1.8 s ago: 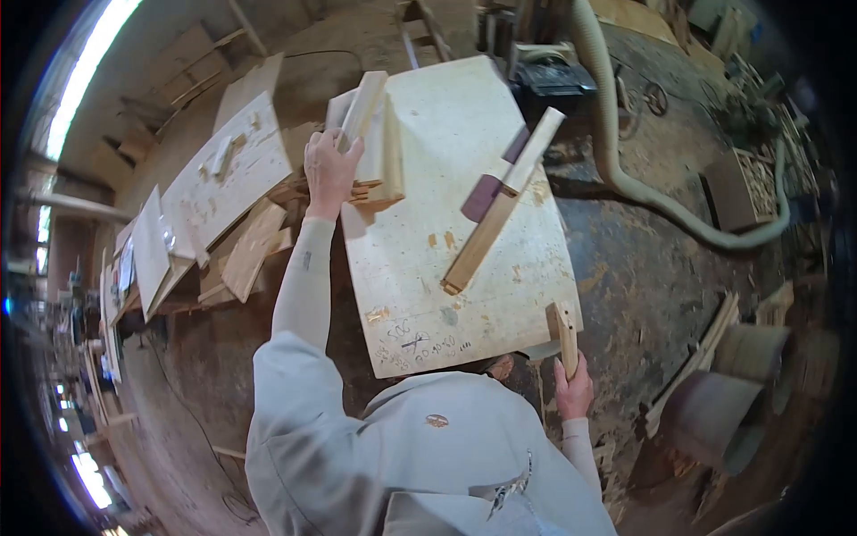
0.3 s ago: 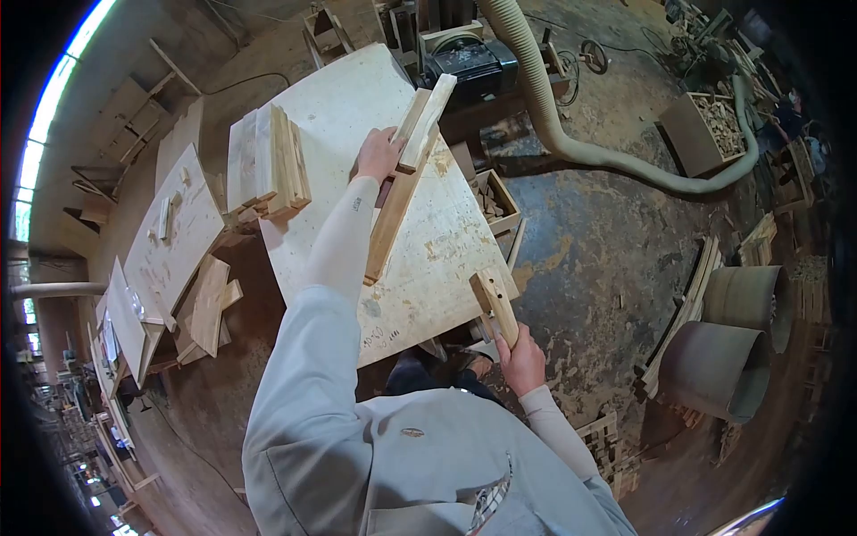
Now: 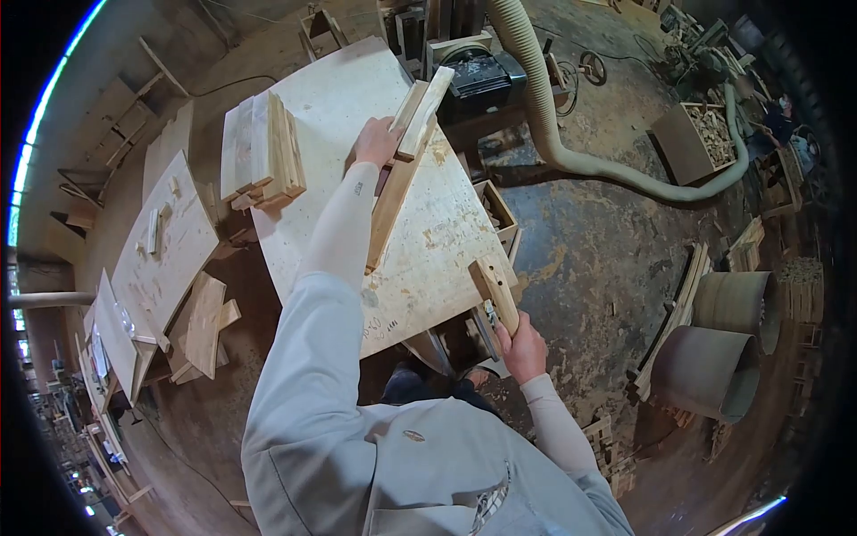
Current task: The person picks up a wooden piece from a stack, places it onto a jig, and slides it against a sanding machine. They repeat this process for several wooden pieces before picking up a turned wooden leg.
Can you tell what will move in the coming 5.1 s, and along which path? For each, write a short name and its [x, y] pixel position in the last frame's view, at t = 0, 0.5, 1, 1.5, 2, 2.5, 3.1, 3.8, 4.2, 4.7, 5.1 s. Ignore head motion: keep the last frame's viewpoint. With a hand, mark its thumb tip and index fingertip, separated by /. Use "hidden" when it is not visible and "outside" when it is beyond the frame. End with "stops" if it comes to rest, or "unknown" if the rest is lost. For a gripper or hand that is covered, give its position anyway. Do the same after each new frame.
left hand: [402, 127]/[392, 120] [402, 124]/[392, 118] [390, 127]/[384, 114] [395, 139]/[390, 139] [400, 125]/[394, 123] [401, 121]/[394, 119] [399, 125]/[391, 120] [399, 128]/[395, 128] [406, 116]/[401, 118] stops

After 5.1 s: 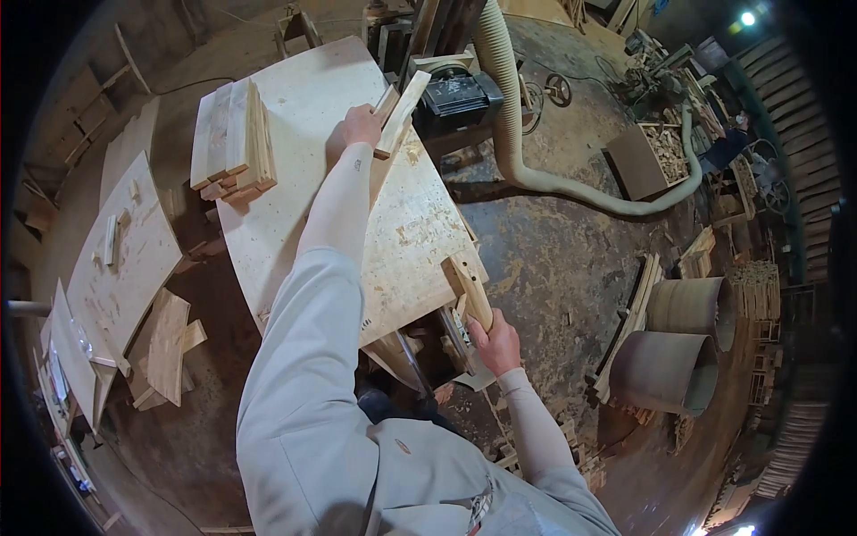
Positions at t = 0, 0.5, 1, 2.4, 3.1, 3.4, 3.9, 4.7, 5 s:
short wooden slat: [384, 105] [382, 102] [385, 113] [389, 100] [391, 102] [387, 111] [396, 99] stops
sliding plywood jig table: [348, 198] [344, 195] [354, 187] [349, 193] [347, 189] [353, 183] [352, 181] [341, 189] [347, 190]
left hand: [385, 113]/[375, 113] [376, 117]/[370, 105] [382, 119]/[375, 122] [390, 101]/[382, 102] [385, 104]/[380, 98] [383, 113]/[376, 117] [391, 101]/[386, 105] [391, 92]/[383, 97] [391, 91]/[383, 96]

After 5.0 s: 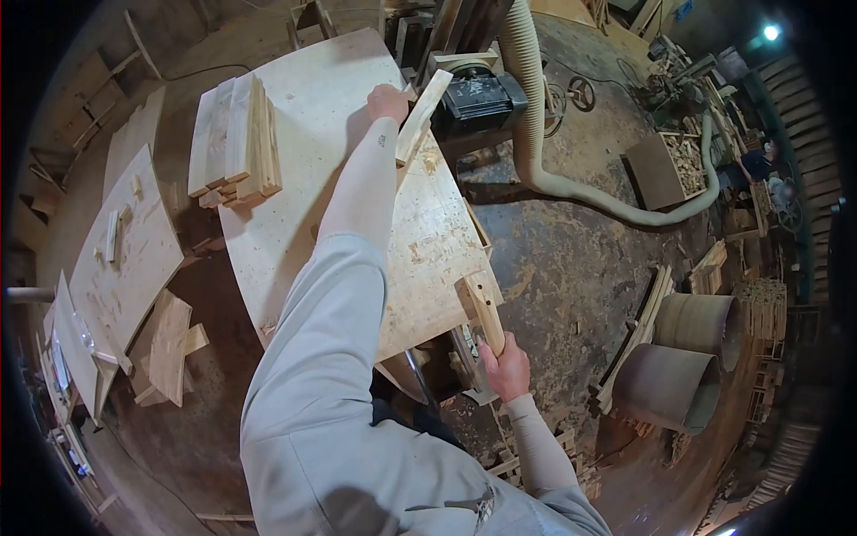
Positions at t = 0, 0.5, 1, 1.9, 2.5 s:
short wooden slat: [408, 95] [406, 96] [404, 104] [598, 359] hidden
turned wooden leg handle: [486, 315] [489, 320] [494, 323] [545, 404] [538, 405]
sliding plywood jig table: [356, 201] [359, 199] [358, 200] [410, 223] [410, 223]
left hand: [408, 91]/[398, 96] [403, 97]/[399, 102] [403, 110]/[397, 97] [574, 342]/[574, 312] [566, 329]/[562, 313]
right hand: [482, 343]/[497, 343] [484, 347]/[498, 342] [488, 349]/[503, 345] [598, 362]/[598, 364] [757, 297]/[761, 297]

